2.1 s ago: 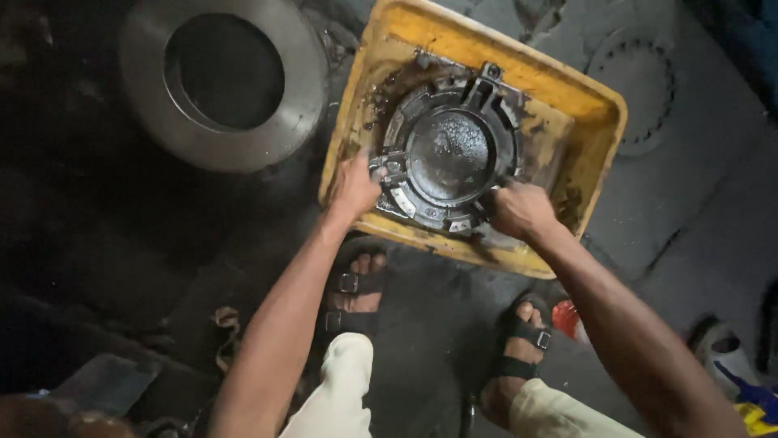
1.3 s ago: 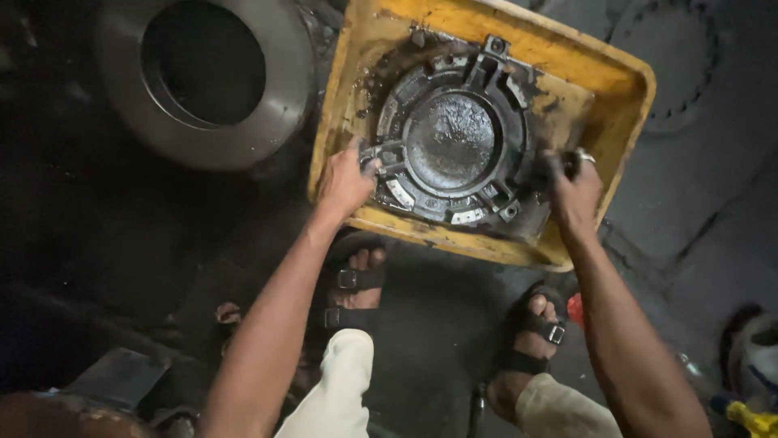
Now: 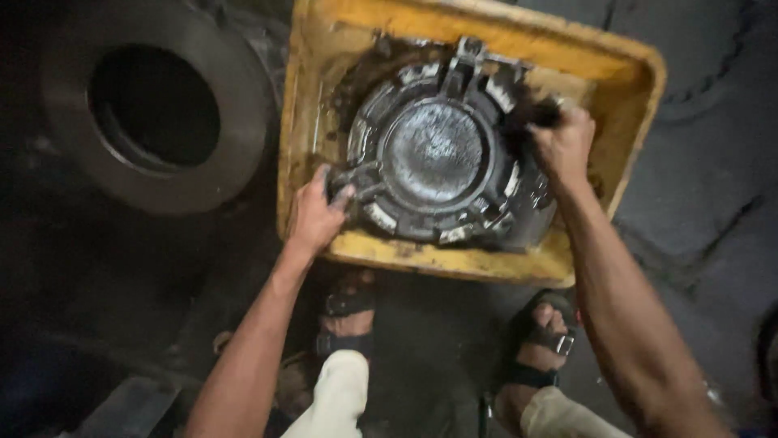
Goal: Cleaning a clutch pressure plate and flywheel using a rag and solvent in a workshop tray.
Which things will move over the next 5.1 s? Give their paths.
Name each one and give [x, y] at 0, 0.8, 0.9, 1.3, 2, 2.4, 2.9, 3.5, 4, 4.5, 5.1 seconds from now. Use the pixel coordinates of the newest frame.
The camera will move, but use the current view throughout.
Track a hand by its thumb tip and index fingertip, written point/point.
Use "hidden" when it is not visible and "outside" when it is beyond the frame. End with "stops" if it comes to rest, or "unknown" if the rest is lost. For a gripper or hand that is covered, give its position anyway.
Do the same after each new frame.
black greasy rag: [530, 117] [534, 107] [538, 129] [476, 55] [457, 93] [444, 99] [405, 154] [430, 189] [479, 145] [495, 152] [606, 173]
left hand: [351, 189]/[330, 166] [356, 196]/[332, 172] [353, 192]/[335, 177] [352, 189]/[338, 172] [354, 182]/[337, 166] [354, 180]/[333, 158] [359, 179]/[337, 155] [358, 180]/[344, 163] [355, 177]/[340, 154] [390, 195]/[385, 159] [483, 230]/[484, 173]
right hand: [534, 123]/[537, 111] [543, 113]/[552, 89] [536, 136]/[550, 109] [496, 56]/[497, 49] [449, 112]/[449, 106] [430, 117]/[415, 95] [406, 170]/[392, 154] [448, 208]/[431, 197] [497, 152]/[492, 137] [512, 154]/[506, 143] [623, 170]/[625, 157]

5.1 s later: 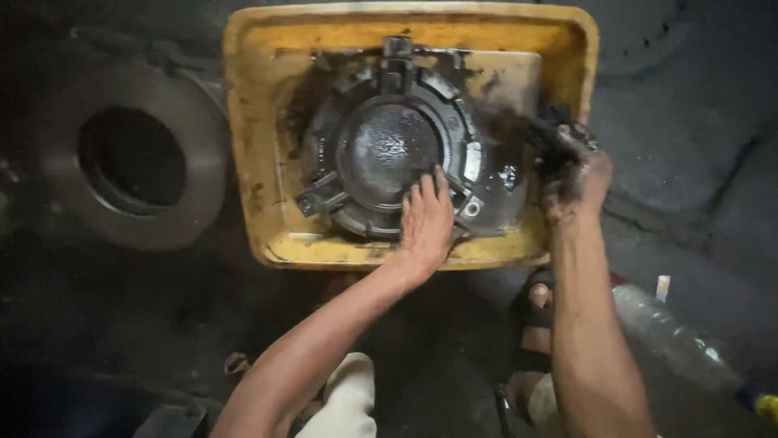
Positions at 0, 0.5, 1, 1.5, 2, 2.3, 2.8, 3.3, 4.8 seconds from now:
metal clutch pressure plate with three lugs: [391, 151] [394, 152] [409, 147] [475, 121] [455, 119] [468, 118] [450, 133] [428, 125] [418, 98]
black greasy rag: [553, 142] [566, 151] [571, 153] [428, 202] [426, 160] [433, 152] [505, 150] [519, 152] [426, 70]
left hand: [455, 221]/[438, 168] [469, 217]/[486, 190] [487, 209]/[510, 195] [462, 180]/[476, 133] [416, 71]/[397, 44] [423, 88]/[396, 92] [430, 84]/[410, 54] [413, 74]/[405, 45] [379, 38]/outside
right hand: [567, 135]/[567, 122] [582, 147]/[588, 133] [584, 150]/[590, 139] [433, 163]/[420, 162] [413, 150]/[406, 140] [419, 156]/[416, 145] [504, 161]/[510, 160] [520, 174]/[519, 173] [401, 79]/[408, 43]

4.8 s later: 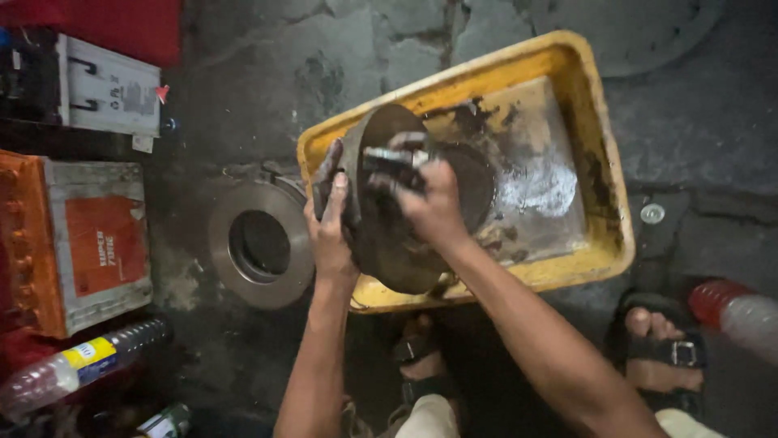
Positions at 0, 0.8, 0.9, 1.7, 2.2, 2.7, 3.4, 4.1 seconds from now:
black greasy rag: [395, 174] [400, 196] [395, 156] [392, 230] [388, 235] [428, 285] [462, 255] [469, 249]
left hand: [340, 178]/[340, 144] [338, 188]/[340, 154] [338, 189]/[343, 157] [345, 201]/[338, 173] [339, 180]/[345, 152] [350, 196]/[331, 168] [330, 198]/[328, 171] [345, 184]/[337, 157]
right hand: [378, 187]/[377, 162] [406, 216]/[404, 198] [394, 181]/[381, 166] [396, 241]/[395, 223] [396, 257]/[390, 242] [435, 294]/[432, 270] [462, 264]/[465, 258] [467, 248]/[470, 234]

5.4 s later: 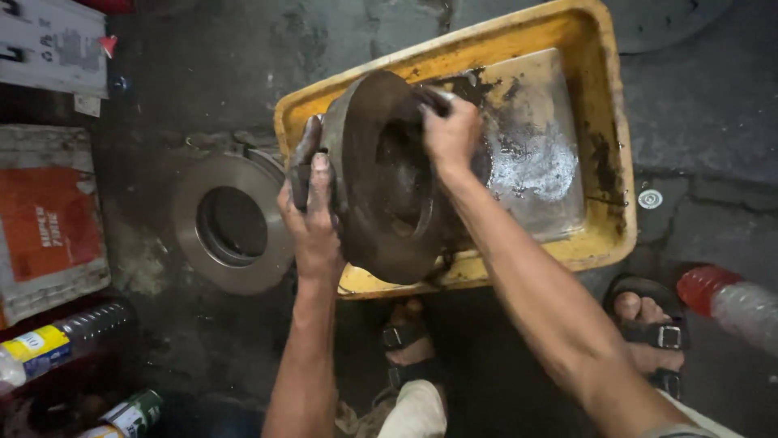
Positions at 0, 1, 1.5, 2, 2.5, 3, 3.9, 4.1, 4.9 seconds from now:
metal clutch pressure plate with three lugs: [379, 178] [358, 192] [271, 246] [254, 265] [229, 243] [288, 233] [373, 201] [365, 207] [367, 205]
black greasy rag: [425, 105] [469, 89] [352, 136] [316, 171] [402, 135] [446, 140] [414, 128] [377, 178] [335, 164]
left hand: [317, 155]/[317, 122] [327, 229]/[308, 189] [255, 316]/[224, 267] [184, 302]/[169, 277] [209, 302]/[162, 263] [239, 240]/[259, 230] [297, 183]/[314, 159] [286, 177]/[286, 140] [275, 191]/[303, 169]
right hand: [422, 103]/[428, 87] [468, 100]/[476, 86] [366, 136]/[367, 131] [331, 182]/[315, 176] [412, 145]/[388, 139] [463, 157]/[454, 157] [415, 125]/[410, 109] [360, 189]/[356, 168] [326, 186]/[319, 164]

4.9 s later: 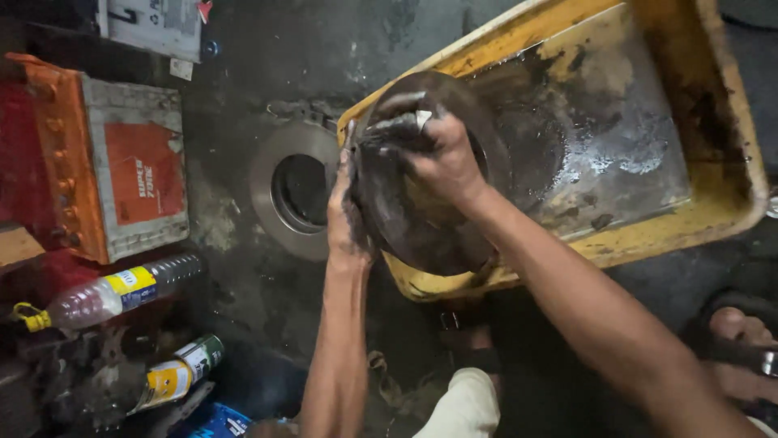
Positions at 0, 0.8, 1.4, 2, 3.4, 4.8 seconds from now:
metal clutch pressure plate with three lugs: [428, 180] [454, 161] [471, 162] [480, 149] [477, 166] [465, 166]
black greasy rag: [399, 136] [448, 141] [468, 151] [472, 126] [464, 175] [528, 134]
left hand: [340, 162]/[367, 142] [367, 151]/[388, 130] [406, 134]/[421, 126] [399, 139]/[408, 133] [481, 214]/[471, 158] [461, 195]/[462, 135]
right hand: [389, 159]/[384, 136] [442, 158]/[433, 141] [473, 173]/[480, 154] [476, 160]/[477, 149] [490, 214]/[448, 199] [576, 66]/[536, 66]

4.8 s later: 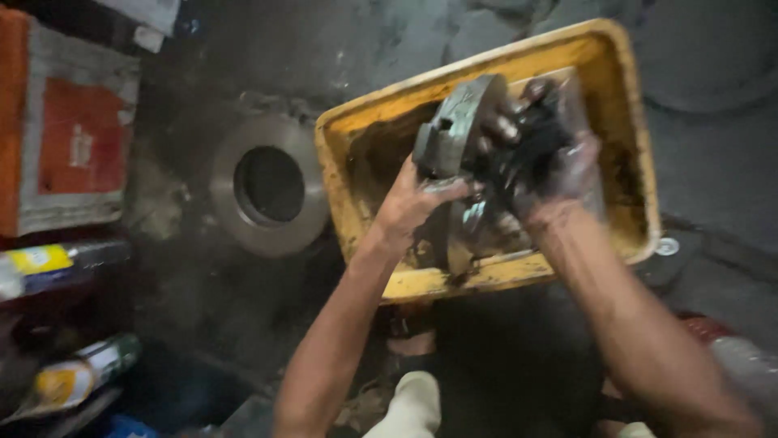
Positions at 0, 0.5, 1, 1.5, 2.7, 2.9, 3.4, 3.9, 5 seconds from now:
metal clutch pressure plate with three lugs: [464, 168] [456, 179] [466, 217] [462, 208] [448, 196] [449, 196] [449, 194] [446, 191] [498, 181]
black greasy rag: [529, 146] [556, 177] [539, 184] hidden [536, 189] [534, 185] [533, 183] [525, 176] [539, 159]
left hand: [458, 192]/[463, 142] [482, 189]/[470, 120] [474, 181]/[483, 174] [483, 191]/[492, 183] [482, 161]/[472, 122] [481, 160]/[468, 117] [483, 160]/[446, 106] [480, 153]/[443, 106] [508, 178]/[503, 159]
right hand: [579, 97]/[546, 91] [535, 162]/[537, 170] [558, 176]/[558, 162] unknown

